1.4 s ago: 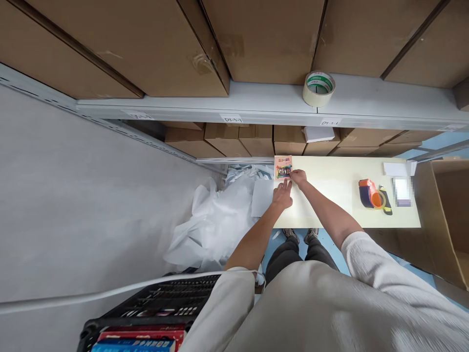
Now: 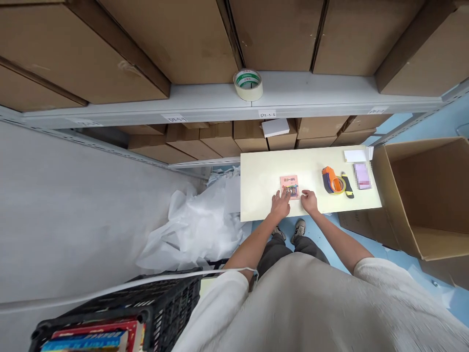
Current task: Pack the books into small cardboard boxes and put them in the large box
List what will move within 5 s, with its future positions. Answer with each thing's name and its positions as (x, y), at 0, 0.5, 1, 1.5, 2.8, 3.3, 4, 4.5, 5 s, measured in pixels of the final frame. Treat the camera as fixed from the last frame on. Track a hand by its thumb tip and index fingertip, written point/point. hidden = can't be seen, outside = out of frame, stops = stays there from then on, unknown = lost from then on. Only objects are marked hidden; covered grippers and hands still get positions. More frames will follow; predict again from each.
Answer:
left hand: (288, 205)/(291, 191) (288, 207)/(291, 192) (287, 209)/(291, 192) (286, 209)/(291, 193) (281, 204)/(287, 193) (291, 188)/(294, 188) (277, 192)/(276, 188) (286, 195)/(284, 187) (280, 190)/(282, 186)
right hand: (303, 196)/(302, 192) (310, 196)/(310, 191) (308, 192)/(307, 188) (308, 191)/(310, 186) (295, 192)/(295, 187) (296, 185)/(299, 185) (293, 191)/(293, 186) (297, 190)/(299, 185) (300, 182)/(298, 183)

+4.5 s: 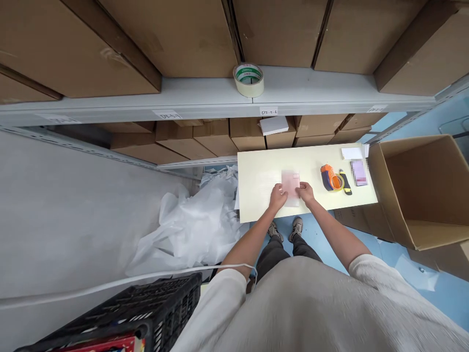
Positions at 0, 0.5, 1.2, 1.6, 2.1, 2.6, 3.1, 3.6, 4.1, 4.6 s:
small pink book: (291, 188) (294, 186) (292, 185) (300, 180) stops
translucent white foam wrap sheet: (291, 189) (294, 187) (292, 186) (300, 180) stops
black and yellow utility knife: (345, 183) (345, 183) (345, 183) (343, 179) (344, 179) (325, 171) (288, 183) (275, 178) (279, 197) (285, 209)
left hand: (286, 193)/(284, 186) (279, 189)/(281, 185) (285, 196)/(287, 189) (298, 191)/(297, 184) (297, 196)/(297, 181) (285, 195)/(284, 184) (261, 199)/(261, 189) (258, 201)/(261, 190) (259, 202)/(261, 190) (262, 205)/(263, 193)
right hand: (296, 188)/(298, 184) (300, 180)/(297, 182) (312, 185)/(310, 182) (344, 188)/(344, 183) (344, 186)/(345, 183) (329, 177)/(325, 172) (289, 181)/(289, 187) (275, 181)/(277, 183) (281, 200)/(281, 199) (287, 210)/(289, 215)

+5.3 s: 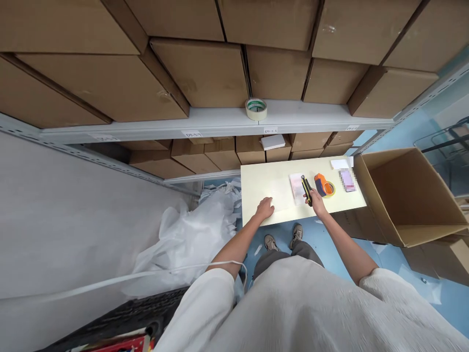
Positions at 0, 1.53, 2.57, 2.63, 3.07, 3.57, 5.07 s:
small pink book: (298, 188) (300, 185) (284, 189) (284, 189) (281, 189) (259, 182) (255, 177)
translucent white foam wrap sheet: (298, 189) (300, 186) (284, 190) (284, 190) (281, 190) (259, 183) (255, 179)
black and yellow utility knife: (306, 190) (329, 113) stops
left hand: (271, 206)/(272, 198) (291, 194)/(291, 188) (269, 195)/(271, 191) (269, 196)/(271, 192) (274, 200)/(275, 194) (256, 190)/(253, 183) (259, 198)/(260, 190)
right hand: (310, 189)/(306, 191) (305, 182)/(302, 179) (295, 189)/(295, 188) (295, 190)/(294, 189) (288, 192)/(289, 191) (266, 182)/(268, 182) (267, 183)/(266, 180)

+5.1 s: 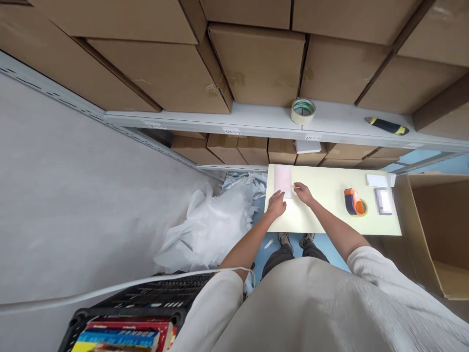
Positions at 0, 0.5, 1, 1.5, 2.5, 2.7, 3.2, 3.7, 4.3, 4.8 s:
left hand: (284, 202)/(285, 193) (302, 203)/(305, 193) (320, 211)/(321, 201) (285, 270)/(279, 255) unknown
right hand: (294, 189)/(293, 185) (328, 202)/(324, 198) (340, 206)/(335, 203) (293, 244)/(287, 242) unknown

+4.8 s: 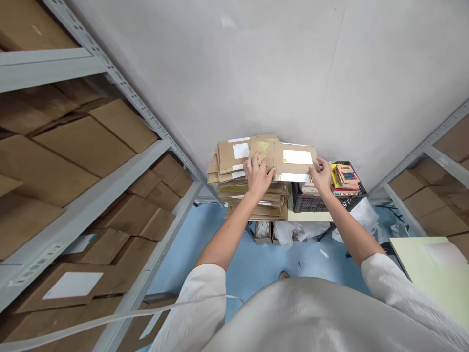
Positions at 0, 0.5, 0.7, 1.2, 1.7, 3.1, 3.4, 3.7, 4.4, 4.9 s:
small cardboard box with white labels: (286, 160) (360, 183) (402, 215) (457, 279) (456, 282) (422, 280) (428, 281) (463, 290) outside outside
left hand: (274, 169)/(269, 160) (350, 188)/(351, 178) (392, 214)/(394, 205) (443, 265)/(450, 261) (437, 259)/(445, 260) (418, 256)/(416, 249) unknown
right hand: (312, 167)/(316, 160) (395, 202)/(397, 196) (441, 243)/(441, 237) outside outside (465, 315)/(468, 318) outside outside outside outside

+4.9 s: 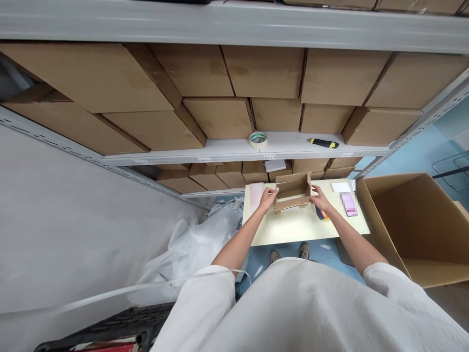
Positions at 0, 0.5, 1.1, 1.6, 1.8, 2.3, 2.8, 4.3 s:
orange and blue tape dispenser: (322, 213) (322, 213) (322, 213) (322, 213) (322, 213) (322, 207) (323, 207) (303, 200)
small cardboard box with white labels: (294, 193) (293, 194) (293, 196) (293, 198) (293, 197) (293, 196) (295, 197) (293, 209)
left hand: (277, 188)/(275, 192) (275, 207)/(281, 195) (278, 197)/(277, 187) (279, 199)/(278, 190) (290, 202)/(291, 192) (295, 204)/(296, 194) (294, 205)/(296, 196) (293, 216)/(295, 205)

